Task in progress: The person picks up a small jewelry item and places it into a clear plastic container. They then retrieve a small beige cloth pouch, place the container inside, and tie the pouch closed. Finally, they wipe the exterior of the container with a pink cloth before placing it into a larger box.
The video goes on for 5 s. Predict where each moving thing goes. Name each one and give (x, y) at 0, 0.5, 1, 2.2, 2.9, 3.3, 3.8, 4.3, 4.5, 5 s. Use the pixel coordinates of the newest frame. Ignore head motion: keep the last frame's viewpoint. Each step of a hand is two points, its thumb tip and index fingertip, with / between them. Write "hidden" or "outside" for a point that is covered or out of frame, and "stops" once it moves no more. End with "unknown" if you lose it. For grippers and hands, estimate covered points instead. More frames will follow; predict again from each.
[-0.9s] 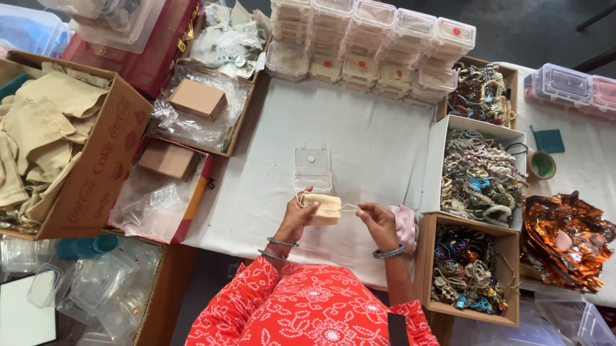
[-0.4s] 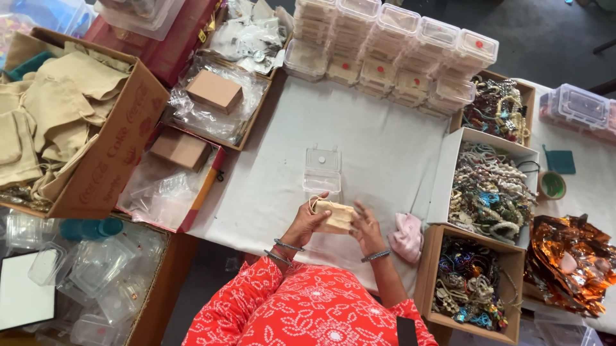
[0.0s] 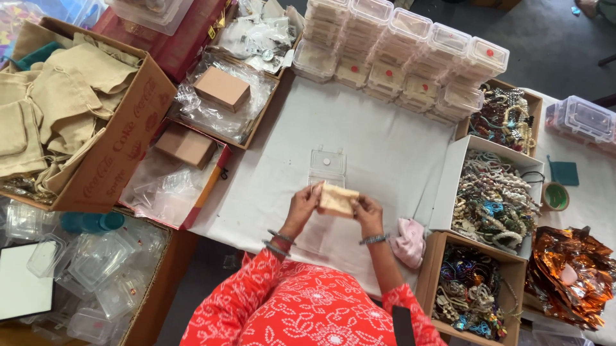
small beige drawstring pouch: (338, 200) (329, 184) (326, 186) (329, 191) stops
clear plastic container with red dot: (327, 170) (327, 170) (327, 170) (327, 170) (327, 170) (327, 186) stops
left hand: (319, 188)/(324, 182) (315, 181)/(315, 171) (323, 203)/(320, 183) (328, 208)/(326, 184) (326, 209)/(332, 188) (324, 208)/(330, 187) (307, 204)/(303, 186) (314, 202)/(315, 180) stops
right hand: (352, 200)/(351, 197) (339, 184)/(343, 181) (338, 187)/(340, 183) (338, 199)/(333, 185) (353, 180)/(357, 170) (348, 179)/(345, 175) (336, 198)/(339, 187) stops

